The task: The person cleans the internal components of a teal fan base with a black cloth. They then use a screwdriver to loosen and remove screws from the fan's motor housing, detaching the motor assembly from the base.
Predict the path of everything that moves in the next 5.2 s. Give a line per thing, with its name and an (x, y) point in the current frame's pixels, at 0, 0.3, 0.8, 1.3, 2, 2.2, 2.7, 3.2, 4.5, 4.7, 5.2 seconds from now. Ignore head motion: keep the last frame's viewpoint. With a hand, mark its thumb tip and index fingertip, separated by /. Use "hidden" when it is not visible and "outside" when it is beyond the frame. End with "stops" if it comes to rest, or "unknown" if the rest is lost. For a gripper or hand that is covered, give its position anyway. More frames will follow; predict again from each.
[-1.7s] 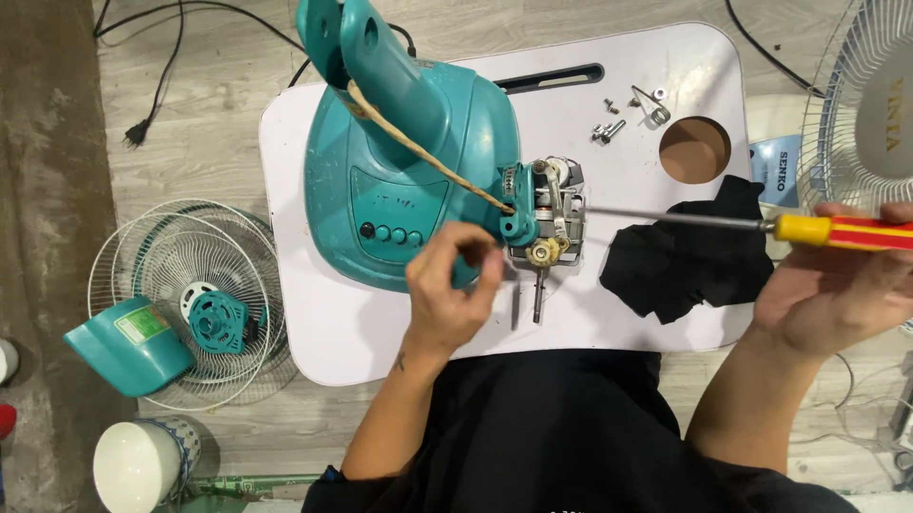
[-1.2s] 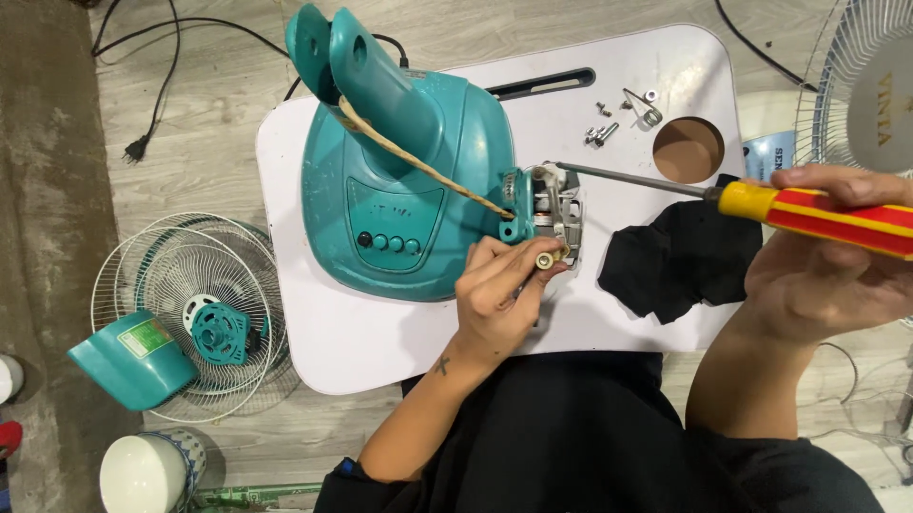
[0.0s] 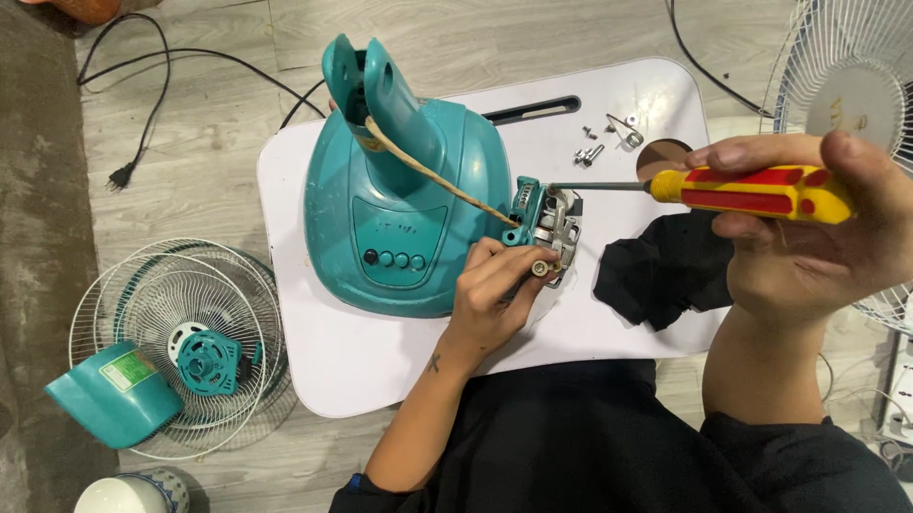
red and yellow screwdriver: (699, 188) (691, 187) (694, 185) (593, 165) (572, 114) (560, 87) (536, 78) (604, 111) (623, 94) (587, 121) (544, 122)
right hand: (732, 215)/(849, 143) (731, 210)/(837, 134) (734, 199)/(840, 130) (593, 167)/(613, 126) (576, 106)/(589, 51) (569, 72)/(571, 22) (525, 93)/(547, 23) (567, 136)/(618, 76) (591, 122)/(673, 40) (549, 152)/(631, 56) (502, 146)/(548, 66)

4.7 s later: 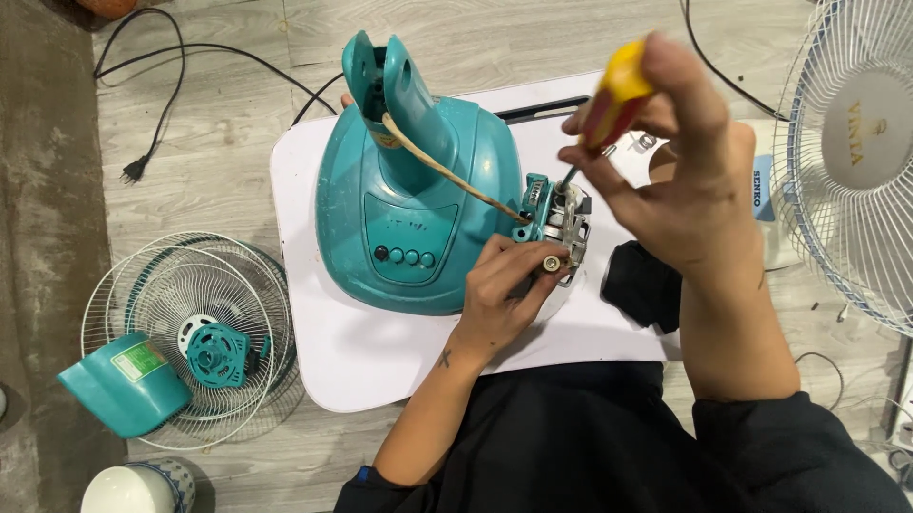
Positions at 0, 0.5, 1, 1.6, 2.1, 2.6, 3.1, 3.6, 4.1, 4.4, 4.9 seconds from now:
red and yellow screwdriver: (605, 117) (562, 116) (565, 98) (587, 107) (612, 64) (612, 68) (606, 86) (597, 79) (602, 92) (572, 91) (596, 86)
metal fan motor assembly: (566, 225) (564, 232) (566, 234) (575, 229) (587, 230) (612, 237) (575, 241) (567, 234) (574, 239) (570, 247) (569, 245)
teal plastic pivot bracket: (532, 209) (534, 210) (531, 211) (541, 206) (547, 205) (552, 228) stops
left hand: (563, 269)/(565, 254) (563, 261)/(563, 248) (561, 262)/(563, 247) (566, 259)/(566, 245) (571, 268)/(568, 240) (621, 79)/outside (628, 58)/outside (637, 60)/(624, 5) (587, 73)/(629, 2) (617, 60)/(625, 17) (646, 79)/(618, 20)
right hand: (564, 148)/(652, 50) (518, 140)/(569, 60) (586, 105)/(539, 28) (530, 95)/(539, 70) (566, 105)/outside (590, 98)/(623, 66) (565, 194)/(552, 172) (578, 268)/(563, 167) (582, 179)/(558, 156) (536, 197)/(548, 176) (554, 179)/(560, 178)

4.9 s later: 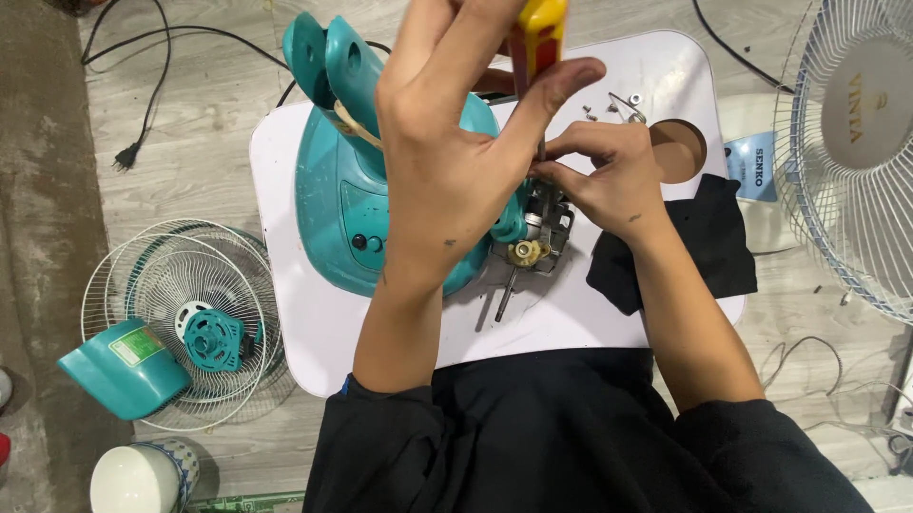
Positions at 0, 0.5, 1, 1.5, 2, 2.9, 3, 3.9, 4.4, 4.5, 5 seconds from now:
red and yellow screwdriver: (536, 64) (534, 68) (531, 88) (626, 77) (581, 72) (665, 59) (692, 44) (729, 45) (772, 68) (762, 59) (631, 80)
left hand: (591, 55)/outside (601, 64)/(547, 5) (632, 92)/(569, 8) (585, 110)/outside (595, 114)/(582, 15) (506, 164)/(570, 50) (506, 159)/(571, 50) (599, 152)/(603, 145) (604, 170)/(621, 151) (594, 172)/(622, 127) (502, 263)/(518, 237)
right hand: (528, 162)/(534, 161) (539, 156)/(531, 165) (533, 163)/(540, 154) (585, 179)/(521, 143) (552, 151)/(524, 135) (566, 149)/(545, 125) (575, 137)/(562, 139) (592, 141)/(579, 118) (605, 161)/(597, 156) (603, 148)/(597, 145) (684, 75)/(677, 77)

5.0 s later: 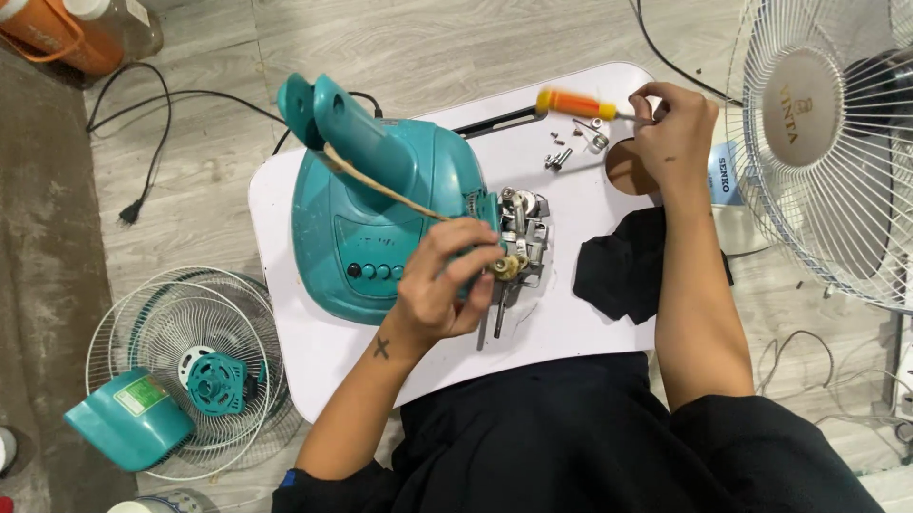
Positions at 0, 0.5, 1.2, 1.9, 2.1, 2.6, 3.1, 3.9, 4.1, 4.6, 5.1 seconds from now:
red and yellow screwdriver: (592, 108) (602, 92) (630, 74) (656, 44) (671, 47) (702, 43) (684, 57) (625, 173) (653, 177) (704, 61) (604, 61)
metal link arm with cream plastic crank: (516, 242) (515, 243) (504, 241) (516, 223) (482, 239) (463, 267) (477, 282) (569, 277) (585, 277) (601, 97) (538, 98)
left hand: (486, 275)/(498, 251) (498, 277)/(503, 240) (499, 269)/(504, 250) (469, 267)/(454, 240) (473, 301)/(458, 247) (466, 323)/(462, 264) (470, 331)/(465, 290) (532, 300)/(547, 289) (533, 297)/(546, 287) (456, 282)/(462, 276) (436, 274)/(442, 269)
right hand: (638, 100)/(632, 103) (638, 104)/(634, 96) (646, 98)/(644, 93) (647, 76)/(649, 97) (651, 76)/(647, 72) (702, 71)/(663, 62) (697, 72)/(658, 69) (597, 246)/(584, 225) (610, 235)/(603, 225) (643, 84)/(643, 74) (571, 83)/(576, 79)

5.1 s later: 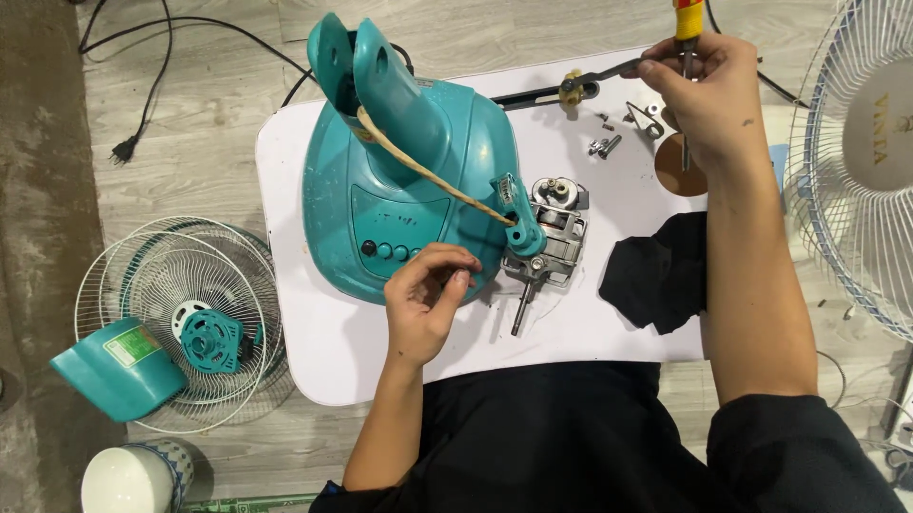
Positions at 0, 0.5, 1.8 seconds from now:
red and yellow screwdriver: (688, 43) (623, 72) (648, 258)
metal link arm with cream plastic crank: (599, 77) (574, 97) (574, 104)
left hand: (464, 271)/(471, 266) (468, 269)/(475, 264) (544, 248)/(498, 164)
right hand: (643, 64)/(650, 61) (625, 97)/(623, 91) (653, 263)/(631, 270)

